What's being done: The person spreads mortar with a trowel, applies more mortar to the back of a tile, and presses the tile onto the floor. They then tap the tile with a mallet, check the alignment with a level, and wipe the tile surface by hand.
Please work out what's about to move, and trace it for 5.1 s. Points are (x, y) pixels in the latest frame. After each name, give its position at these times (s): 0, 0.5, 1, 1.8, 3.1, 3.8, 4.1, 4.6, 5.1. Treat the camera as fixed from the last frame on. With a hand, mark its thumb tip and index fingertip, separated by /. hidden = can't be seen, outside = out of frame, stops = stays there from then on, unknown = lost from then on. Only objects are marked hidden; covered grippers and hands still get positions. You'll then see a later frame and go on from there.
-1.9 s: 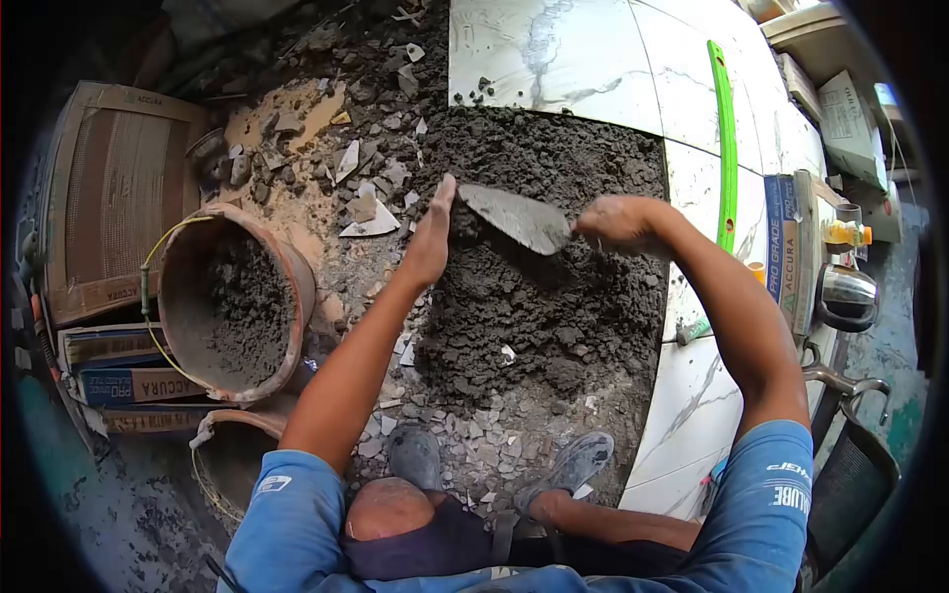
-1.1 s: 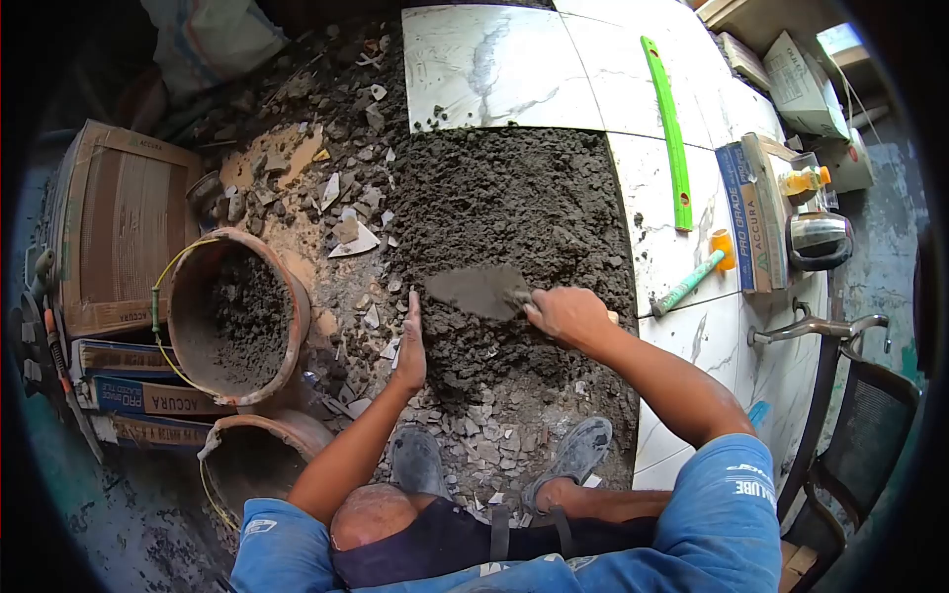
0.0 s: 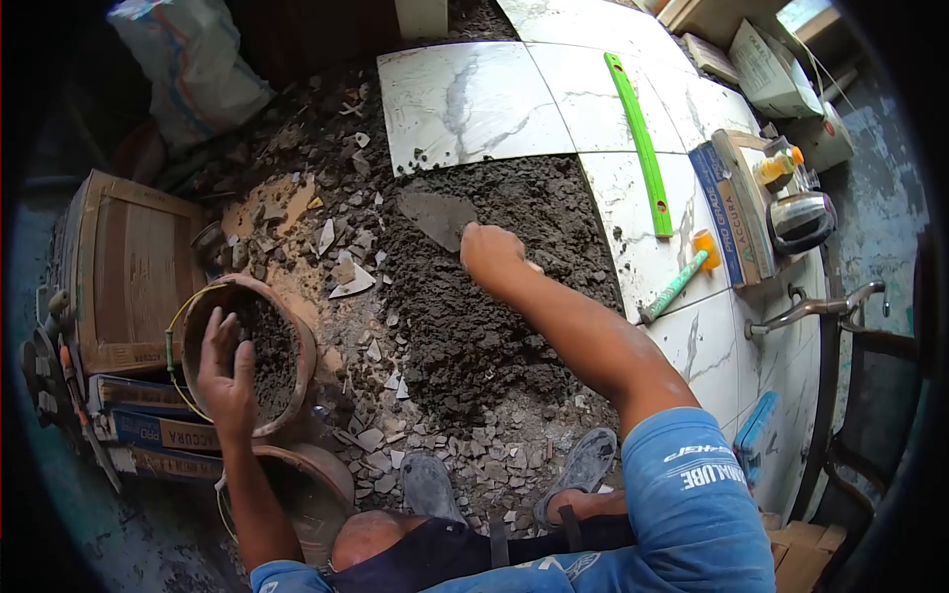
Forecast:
steel trowel with wooden handle: (449, 224) (581, 224) (596, 218) (325, 348) (626, 329) (602, 259) (587, 179) (566, 205) (598, 181)
mortar-filled bucket with yellow handle and green grip: (252, 356) (252, 356) (247, 353) (273, 342) (249, 354) stops
left hand: (241, 343)/(218, 310) (172, 401)/(158, 396) (184, 372)/(184, 381) (203, 343)/(200, 342) (228, 335)/(209, 310) (386, 470)/(369, 374) (386, 548)/(337, 456) (394, 539)/(315, 485) (334, 545)/(260, 488)
right hand: (479, 243)/(486, 243) (600, 248)/(602, 250) (613, 248)/(632, 249) (353, 363)/(357, 352) (608, 353)/(620, 352) (633, 275)/(639, 270) (616, 194)/(624, 189) (599, 212)/(605, 205) (636, 203)/(641, 196)

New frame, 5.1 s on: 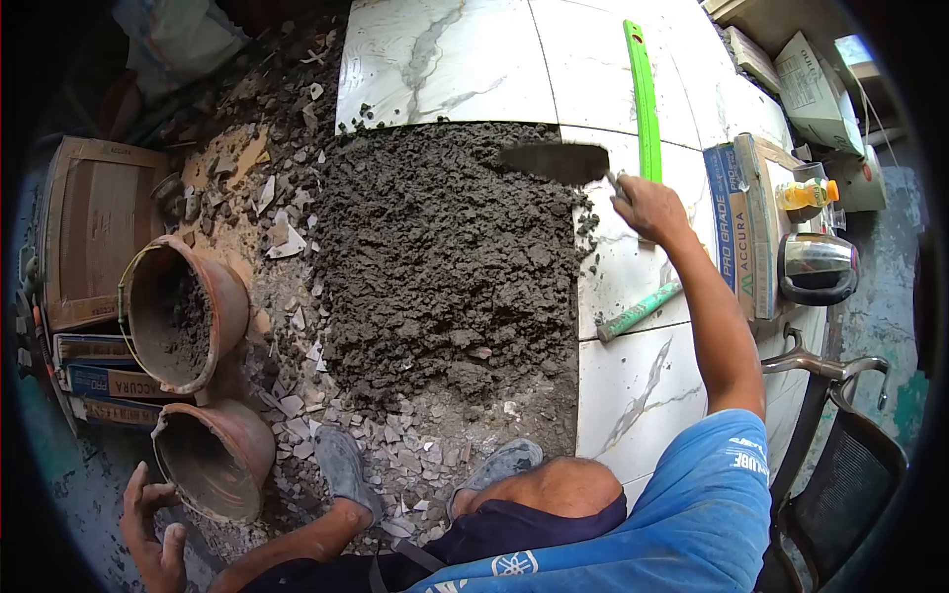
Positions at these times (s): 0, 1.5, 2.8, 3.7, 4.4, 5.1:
steel trowel with wooden handle: (571, 163) (443, 175) (540, 264) (410, 236) (391, 156) (600, 148)
left hand: (179, 526)/(139, 463) (163, 548)/(116, 480) (160, 537)/(123, 472) (340, 343)/(330, 336) (299, 397)/(276, 351) (228, 490)/(207, 437)
right hand: (614, 198)/(625, 191) (461, 223)/(464, 219) (575, 270)/(587, 271) (466, 268)/(475, 255) (423, 142)/(450, 141) (633, 151)/(647, 168)

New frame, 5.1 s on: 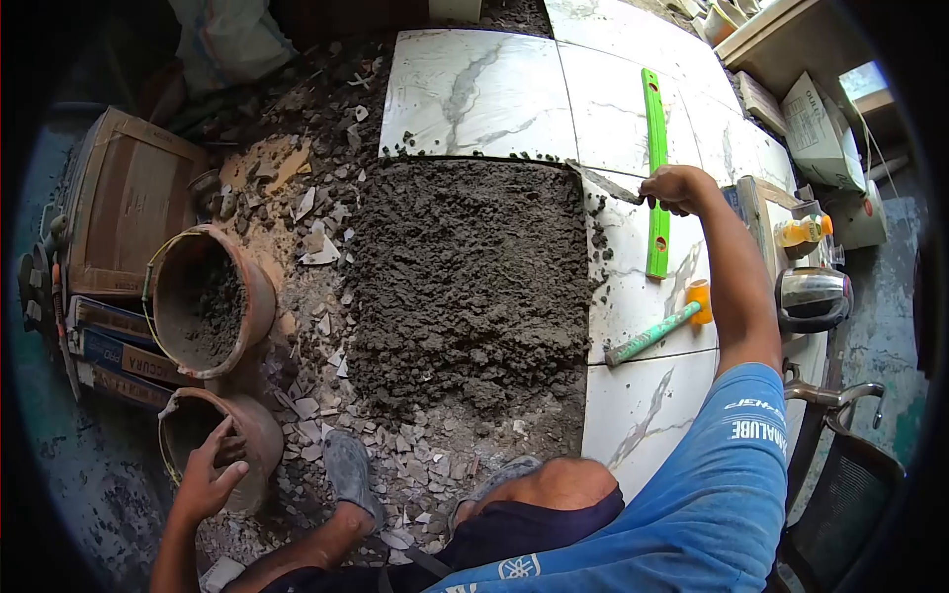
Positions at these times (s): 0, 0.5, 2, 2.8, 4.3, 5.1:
steel trowel with wooden handle: (615, 188) (632, 227) (593, 405) (510, 352) (216, 335) (472, 375)
mortar-filled bucket with yellow handle and green grip: (209, 301) (209, 301) (209, 301) (207, 300) (232, 291) (212, 305)
left hand: (242, 471)/(228, 419) (219, 467)/(204, 414) (228, 416)/(220, 362) (137, 312)/(125, 314) (156, 297)/(172, 305) (274, 385)/(267, 356)
right hand: (645, 192)/(656, 207) (641, 268)/(645, 264) (608, 425)/(602, 439) (525, 410)/(543, 402) (239, 360)/(252, 362) (522, 394)/(528, 375)

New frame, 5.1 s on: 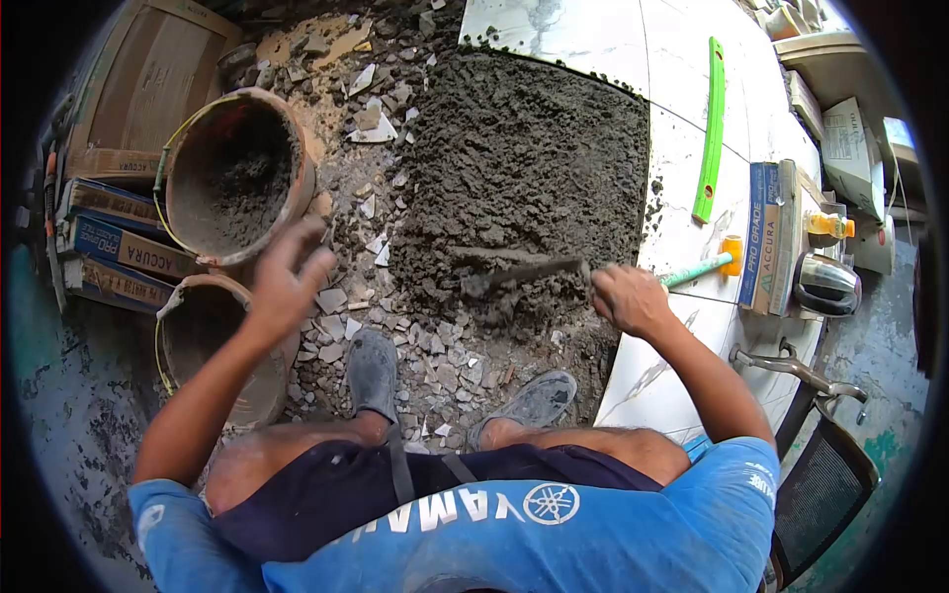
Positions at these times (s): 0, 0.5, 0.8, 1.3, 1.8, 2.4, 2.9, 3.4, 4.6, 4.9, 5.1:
steel trowel with wooden handle: (541, 271) (542, 162) (508, 49) (476, 136) (560, 208) (613, 212) (618, 155) (572, 101) (641, 223) (644, 237) (602, 256)
left hand: (329, 258)/(321, 225) (423, 207)/(404, 193) (396, 216)/(367, 182) (266, 288)/(245, 229) (215, 326)/(200, 278) (202, 330)/(191, 284) (209, 321)/(194, 271) (199, 348)/(179, 303) (234, 264)/(225, 218) (254, 241)/(247, 196) (253, 243)/(245, 192)
right hand: (592, 297)/(597, 279) (581, 191)/(593, 181) (557, 70)/(559, 66) (535, 157)/(538, 155) (592, 256)/(599, 244) (622, 260)/(629, 257) (620, 202)/(625, 198) (580, 151)/(591, 148) (651, 273)/(660, 266) (652, 289)/(661, 283) (622, 305)/(630, 291)

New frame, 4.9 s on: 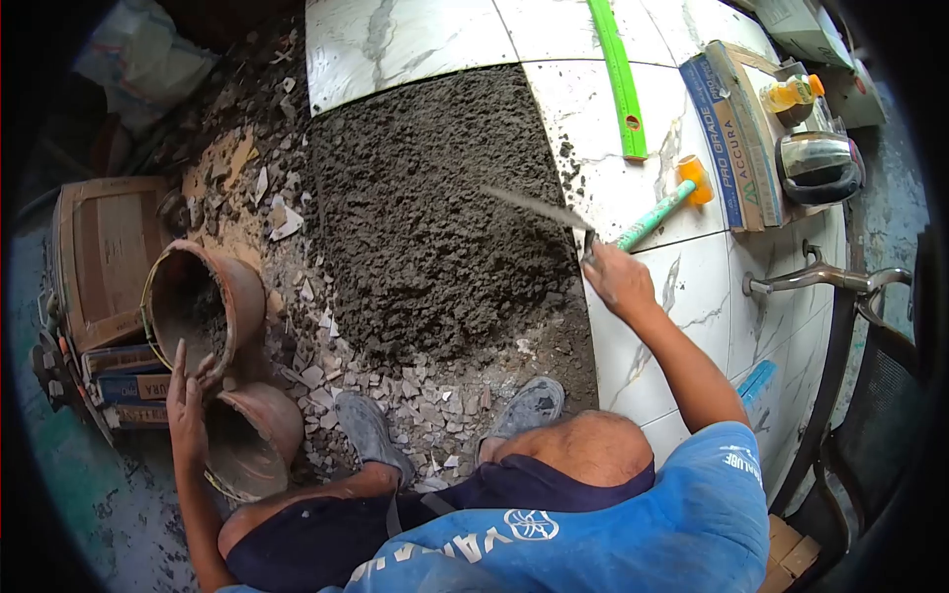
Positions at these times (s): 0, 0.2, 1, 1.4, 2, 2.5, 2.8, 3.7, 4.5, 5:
steel trowel with wooden handle: (556, 213) (521, 253) (495, 291) (521, 328) (421, 288) (378, 228) (479, 139) (239, 292) (223, 349) (255, 332)
mortar-filled bucket with yellow handle and green grip: (202, 311) (202, 311) (202, 311) (202, 311) (202, 311) (202, 311) (202, 311) (211, 295) (218, 295) (210, 293)
left hand: (188, 376)/(182, 342) (184, 379)/(178, 341) (182, 394)/(178, 349) (177, 390)/(173, 350) (177, 394)/(174, 345) (173, 413)/(167, 381) (160, 371)/(164, 370) (157, 313)/(165, 320) (165, 314)/(170, 313) (151, 317)/(161, 313)
right hand: (586, 267)/(597, 254) (563, 295)/(567, 277) (548, 322)/(562, 308) (561, 367)/(580, 356) (462, 304)/(485, 291) (415, 224)/(437, 215) (503, 162)/(526, 180) (258, 290)/(273, 281) (239, 377)/(261, 367) (276, 366)/(298, 376)

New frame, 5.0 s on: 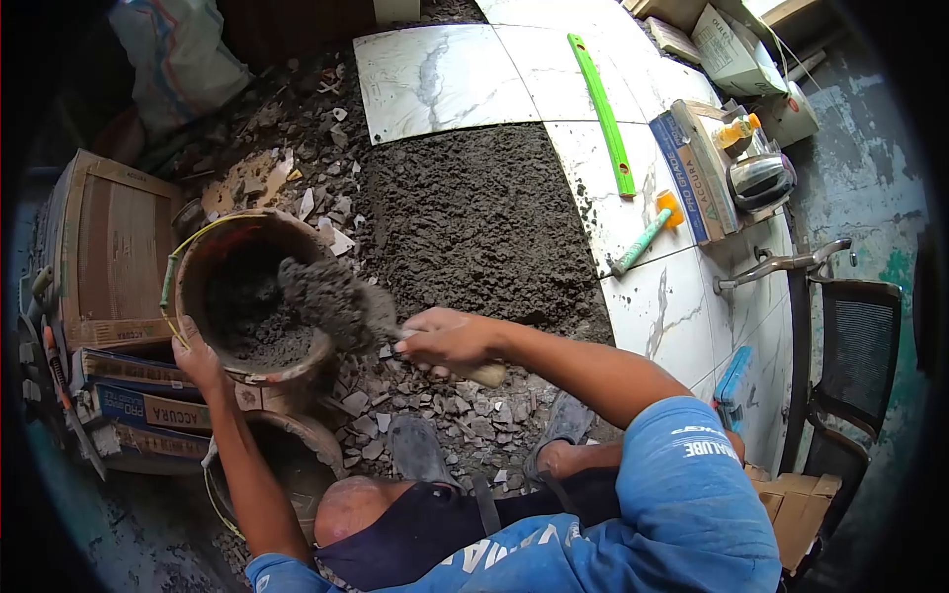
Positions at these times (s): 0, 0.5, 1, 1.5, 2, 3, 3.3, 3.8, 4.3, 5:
steel trowel with wooden handle: (371, 314) (482, 252) (474, 149) (447, 186) (438, 173) (551, 166) (521, 145) (533, 224) (332, 247) (299, 334)
mortar-filled bucket with yellow handle and green grip: (257, 301) (239, 317) (234, 323) (234, 325) (235, 321) (231, 320) (235, 308) (255, 301) (280, 291) (287, 286)
left hand: (185, 314)/(191, 317) (176, 341)/(185, 357) (176, 339)/(181, 354) (175, 340)/(180, 354) (176, 340)/(179, 353) (175, 336)/(179, 351) (176, 326)/(176, 339) (183, 309)/(179, 317) (213, 290)/(205, 299) (223, 280)/(216, 289)
right hand: (398, 347)/(416, 359) (517, 273)/(532, 264) (504, 157)/(517, 156) (478, 186)/(493, 186) (448, 199)/(464, 201) (552, 196)/(552, 191) (494, 154)/(492, 162) (497, 238)/(504, 247) (371, 268)/(379, 266) (323, 366)/(338, 369)

